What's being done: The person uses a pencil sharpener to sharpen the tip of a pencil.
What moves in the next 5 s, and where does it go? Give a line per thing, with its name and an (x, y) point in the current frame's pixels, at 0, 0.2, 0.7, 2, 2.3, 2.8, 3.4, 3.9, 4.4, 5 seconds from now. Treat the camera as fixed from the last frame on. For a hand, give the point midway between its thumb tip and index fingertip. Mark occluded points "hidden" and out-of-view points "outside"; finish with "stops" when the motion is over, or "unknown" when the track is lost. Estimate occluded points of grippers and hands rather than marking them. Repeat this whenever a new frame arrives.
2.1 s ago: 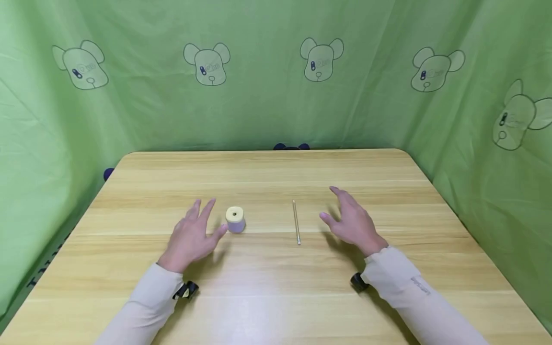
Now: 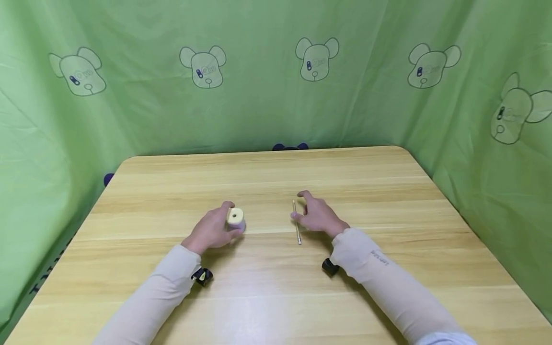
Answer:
purple pencil sharpener with yellow top: (236, 219) (236, 219) (236, 219) (237, 219) (237, 219) (237, 216) (238, 214) (239, 211) (241, 209) (246, 207)
yellow pencil: (297, 222) (297, 222) (297, 222) (300, 220) (298, 220) (298, 219) (300, 218) (302, 207) (298, 203) (290, 203)
left hand: (253, 219) (253, 219) (255, 219) (254, 220) (254, 219) (252, 217) (252, 215) (252, 212) (255, 211) (260, 208)
right hand: (307, 204) (306, 205) (304, 208) (306, 209) (304, 211) (307, 216) (313, 216) (313, 207) (309, 201) (302, 203)

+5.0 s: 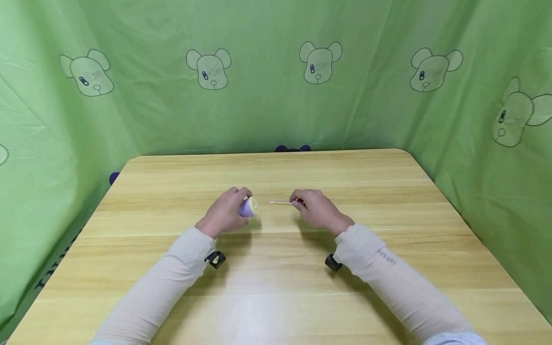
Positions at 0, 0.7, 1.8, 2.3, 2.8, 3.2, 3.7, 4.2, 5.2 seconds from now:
purple pencil sharpener with yellow top: (248, 207) (253, 206) (261, 200) (260, 201) (261, 201) (264, 200) (264, 200) (266, 199) (264, 190)
yellow pencil: (292, 203) (287, 205) (291, 197) (291, 200) (291, 201) (292, 201) (292, 199) (291, 198) (291, 190)
left hand: (263, 208) (270, 207) (280, 199) (283, 201) (285, 202) (288, 202) (290, 201) (290, 199) (289, 196)
right hand: (304, 203) (298, 204) (300, 199) (301, 199) (303, 200) (304, 200) (304, 200) (305, 197) (299, 189)

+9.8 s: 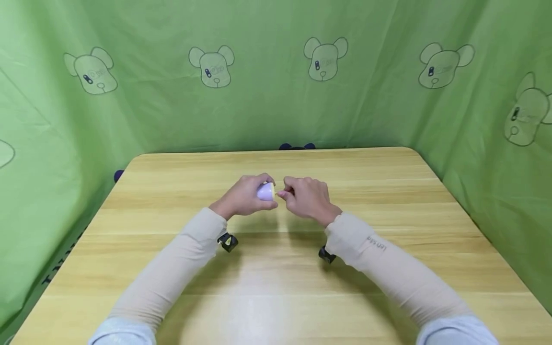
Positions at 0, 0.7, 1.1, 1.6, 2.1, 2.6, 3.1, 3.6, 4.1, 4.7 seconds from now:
right hand: (298, 195) (295, 187) (297, 183) (298, 181) (299, 188) (294, 193) (297, 195) (297, 197) (309, 184) (307, 192)

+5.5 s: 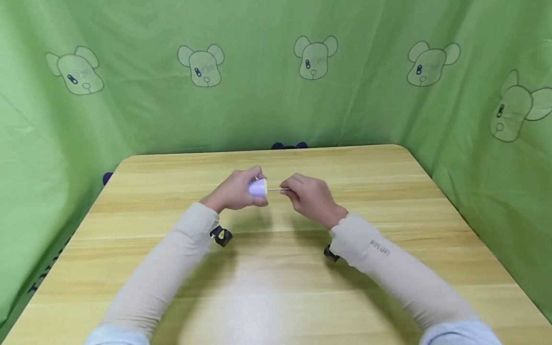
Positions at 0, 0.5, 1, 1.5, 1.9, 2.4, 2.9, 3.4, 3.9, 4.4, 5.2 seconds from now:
purple pencil sharpener with yellow top: (257, 188) (262, 188) (261, 192) (260, 193) (263, 195) (259, 188) (259, 186) (262, 186) (263, 188) (260, 191) (269, 197)

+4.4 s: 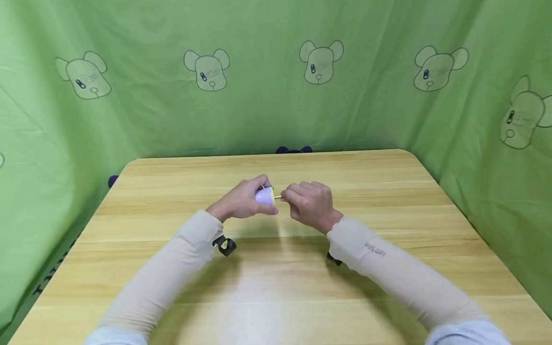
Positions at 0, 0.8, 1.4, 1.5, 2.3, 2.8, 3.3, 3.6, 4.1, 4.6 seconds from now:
right hand: (297, 193) (303, 203) (301, 188) (302, 189) (297, 198) (297, 190) (296, 199) (295, 202) (296, 196) (300, 199)

